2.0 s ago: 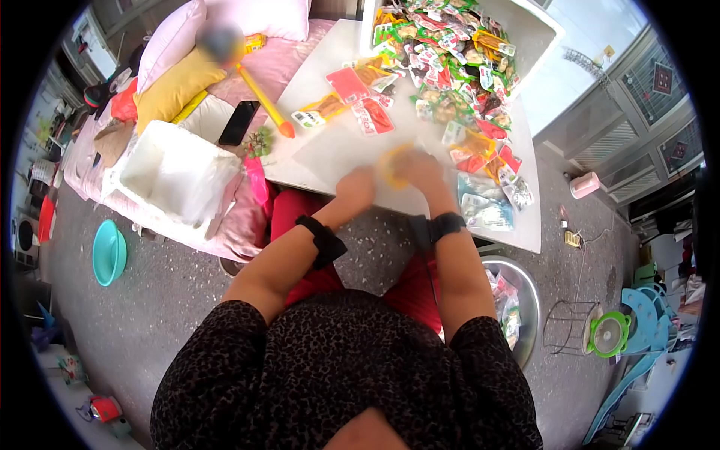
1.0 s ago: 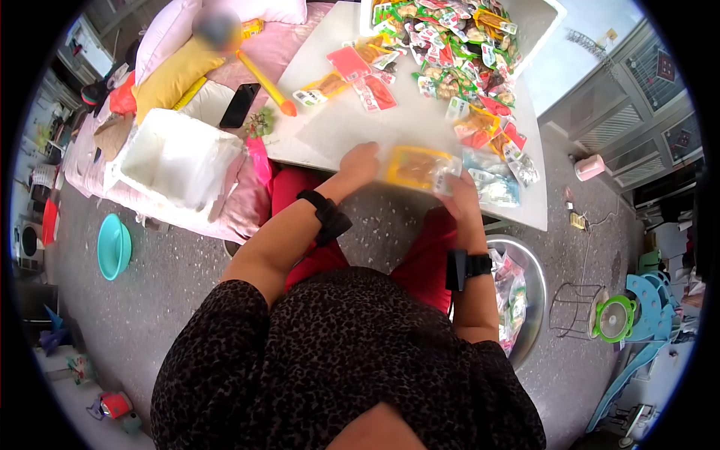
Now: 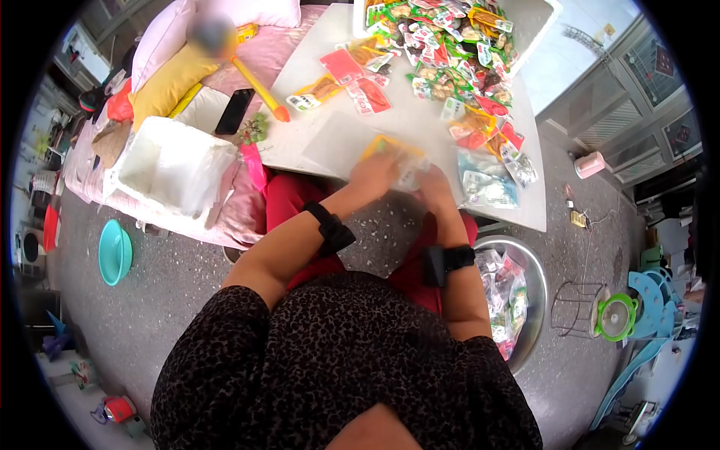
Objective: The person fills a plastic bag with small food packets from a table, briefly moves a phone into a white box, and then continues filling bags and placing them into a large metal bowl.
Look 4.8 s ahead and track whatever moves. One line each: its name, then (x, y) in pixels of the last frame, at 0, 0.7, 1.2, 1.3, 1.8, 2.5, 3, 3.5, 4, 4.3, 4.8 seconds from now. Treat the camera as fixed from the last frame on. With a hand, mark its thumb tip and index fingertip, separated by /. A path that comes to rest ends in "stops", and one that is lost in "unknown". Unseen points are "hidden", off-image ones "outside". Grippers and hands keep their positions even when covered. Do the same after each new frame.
yellow-edged snack packet: (396, 159) (420, 163) (401, 183) (399, 182) (405, 185) (350, 149) (351, 146) (347, 146) (349, 151) stops
yellow-edged snack packet: (469, 118) (469, 118) (469, 118) (469, 118) (469, 118) (469, 118) (469, 117) (465, 113) (421, 140) (398, 156) (405, 166)
clear plastic bag: (341, 144) (348, 138) (350, 141) (345, 144) (342, 146) (355, 148) stops
left hand: (395, 167)/(394, 163) (384, 151)/(383, 147) (384, 165)/(380, 162) (383, 169)/(378, 167) (384, 170)/(384, 165) (393, 159)/(392, 157) (387, 169)/(384, 168) (387, 172)/(382, 169) (419, 173)/(410, 137) (405, 161)/(406, 146) (403, 163)/(408, 147)
right hand: (418, 172)/(414, 167) (443, 183)/(439, 177) (424, 196)/(418, 185) (423, 193)/(419, 183) (430, 191)/(425, 182) (384, 161)/(379, 159) (485, 134)/(490, 134) (486, 120)/(486, 118) (430, 147)/(435, 134) (421, 159)/(429, 145) (434, 179)/(428, 171)

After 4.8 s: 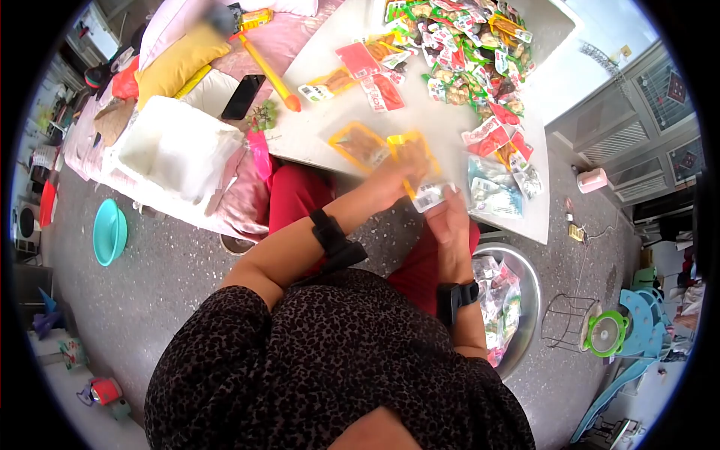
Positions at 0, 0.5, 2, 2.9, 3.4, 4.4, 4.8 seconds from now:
yellow-edged snack packet: (362, 148) (362, 148) (360, 144) (353, 138) (350, 134) (347, 134) (347, 147)
yellow-edged snack packet: (419, 169) (430, 167) (427, 177) (406, 166) (398, 161) (397, 159) (391, 181)
left hand: (417, 165)/(422, 150) (417, 178)/(421, 175) (393, 164)/(390, 163) (393, 165)/(388, 162) (378, 163)/(367, 150) (381, 153)/(373, 151) (380, 170)/(378, 164)
right hand: (446, 184)/(440, 175) (446, 180)/(448, 169) (439, 188)/(441, 178) (417, 167)/(412, 158) (410, 167)/(406, 156) (411, 167)/(407, 153) (406, 180)/(400, 167)

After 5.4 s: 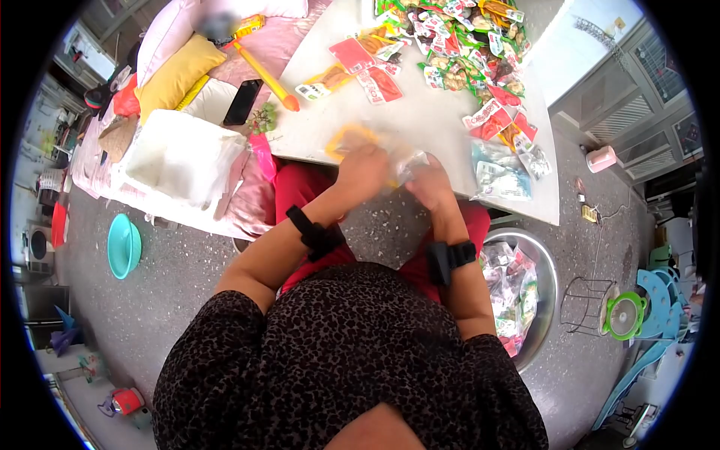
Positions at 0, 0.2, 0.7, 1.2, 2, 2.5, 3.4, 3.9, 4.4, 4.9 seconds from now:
yellow-edged snack packet: (353, 143) (358, 141) (354, 139) (343, 133) (365, 136) (365, 134) (360, 141) (353, 138) (385, 121) (402, 109)
yellow-edged snack packet: (397, 165) (401, 164) (391, 170) (383, 146) (395, 154) (382, 150) (371, 157) (367, 158) (382, 149) (409, 136)
clear plastic bag: (376, 152) (378, 150) (373, 152) (375, 141) (382, 147) (377, 145) (374, 153) (373, 154) (391, 141) (420, 122)
left hand: (382, 166)/(380, 163) (387, 170)/(387, 161) (372, 180)/(384, 160) (382, 108)/(395, 106) (341, 147)/(344, 136) (338, 144)/(343, 135) (354, 126)/(355, 122) (352, 133)/(352, 130) (374, 115)/(372, 119) (383, 114)/(388, 117)
right hand: (413, 168)/(409, 153) (412, 168)/(410, 153) (409, 165)/(409, 158) (419, 155)/(422, 151) (426, 164)/(422, 161) (407, 152)/(400, 149) (398, 160)/(392, 155) (398, 158)/(395, 157) (417, 157)/(411, 151) (470, 120)/(472, 111)

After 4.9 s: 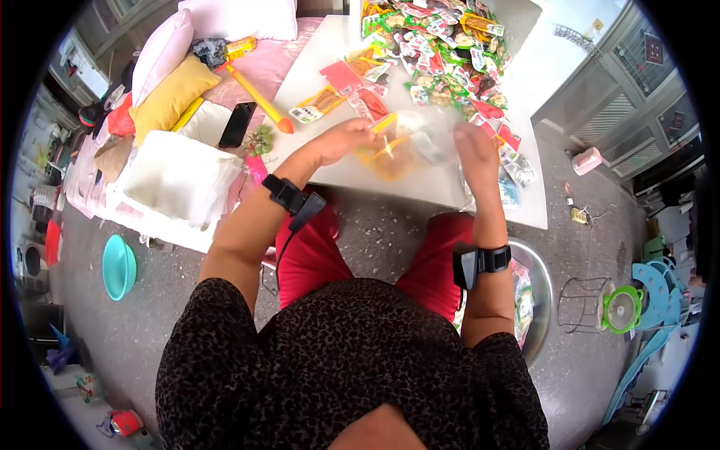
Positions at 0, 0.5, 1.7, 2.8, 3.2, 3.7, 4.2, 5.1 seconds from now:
yellow-edged snack packet: (393, 129) hidden hidden (355, 138) stops
yellow-edged snack packet: (401, 154) (399, 175) (348, 140) (347, 155) (342, 157) (346, 163) stops
yellow-edged snack packet: (503, 151) (503, 151) (503, 151) (499, 147) (509, 141) (474, 181) (428, 217) (412, 224)
clear plastic bag: (409, 141) (400, 159) (355, 135) (357, 151) (355, 154) (359, 160) stops
left hand: (375, 135)/(380, 137) (371, 159)/(377, 156) (352, 119)/(346, 116) (381, 188)/(377, 166) (370, 189)/(365, 167) (418, 182)/(413, 147) (419, 210)/(431, 200) (393, 200)/(400, 195)
right hand: (456, 136)/(457, 127) (441, 143)/(441, 141) (428, 165)/(431, 152) (512, 149)/(517, 145) (534, 141)/(539, 137) (509, 166)/(504, 151) (458, 179)/(448, 172) (439, 221)/(433, 211)

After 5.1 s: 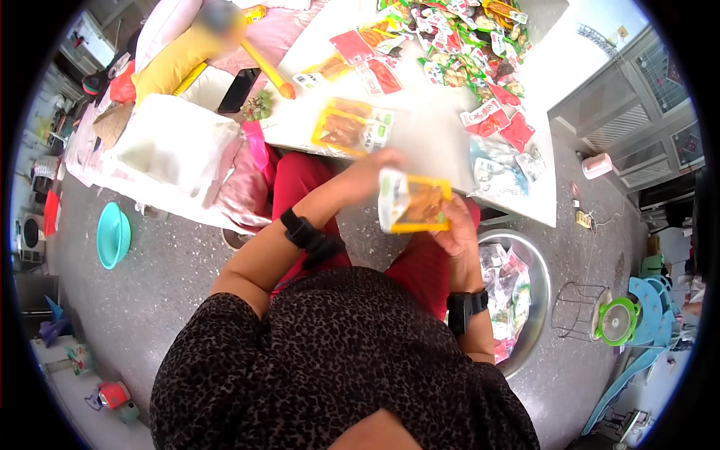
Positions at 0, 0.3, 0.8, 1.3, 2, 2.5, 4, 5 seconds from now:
yellow-edged snack packet: (415, 202) (458, 160) (453, 152) (438, 156) (364, 139) (360, 129) (528, 311) hidden
clear plastic bag: (362, 128) (363, 128) (365, 129) (364, 131) (361, 139) (362, 138) (530, 306) hidden
left hand: (396, 175)/(405, 171) (411, 155)/(398, 145) (414, 157)/(405, 146) (403, 156)/(398, 155) (401, 172)/(399, 165) (390, 184)/(397, 164) (354, 215)/(355, 215) (337, 188)/(341, 190)
right hand: (446, 203)/(439, 192) (477, 173)/(477, 167) (465, 161)/(466, 156) (458, 161)/(455, 156) (400, 163)/(397, 161) (402, 159)/(398, 153) (541, 320)/(541, 322) (478, 232)/(483, 225)

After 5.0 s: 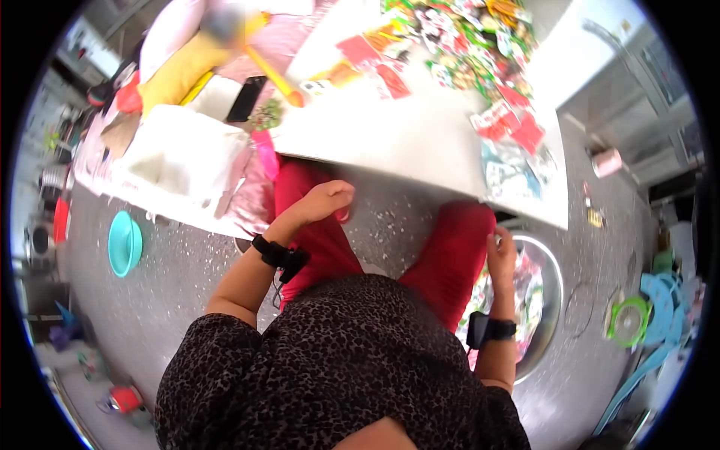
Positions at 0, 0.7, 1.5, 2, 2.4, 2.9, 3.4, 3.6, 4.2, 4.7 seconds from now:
clear plastic bag: hidden hidden (204, 167) (384, 160) (413, 169) (374, 143) (374, 131) stops
left hand: (349, 197)/(353, 199) (203, 169)/(199, 166) (189, 148)/(196, 152) (353, 140)/(390, 136) (355, 143)/(375, 145) (388, 165)/(387, 148) (409, 160)/(402, 158) (407, 159)/(398, 158) (412, 161)/(402, 158) (404, 153)/(400, 156)
right hand: (491, 237)/(496, 230) (457, 225)/(460, 216) (458, 225)/(461, 216) (445, 207)/(432, 198) (464, 197)/(455, 187) (418, 158)/(417, 160) (413, 148)/(408, 151) (413, 148)/(408, 151) (412, 149)/(407, 152) (414, 151)/(411, 156)

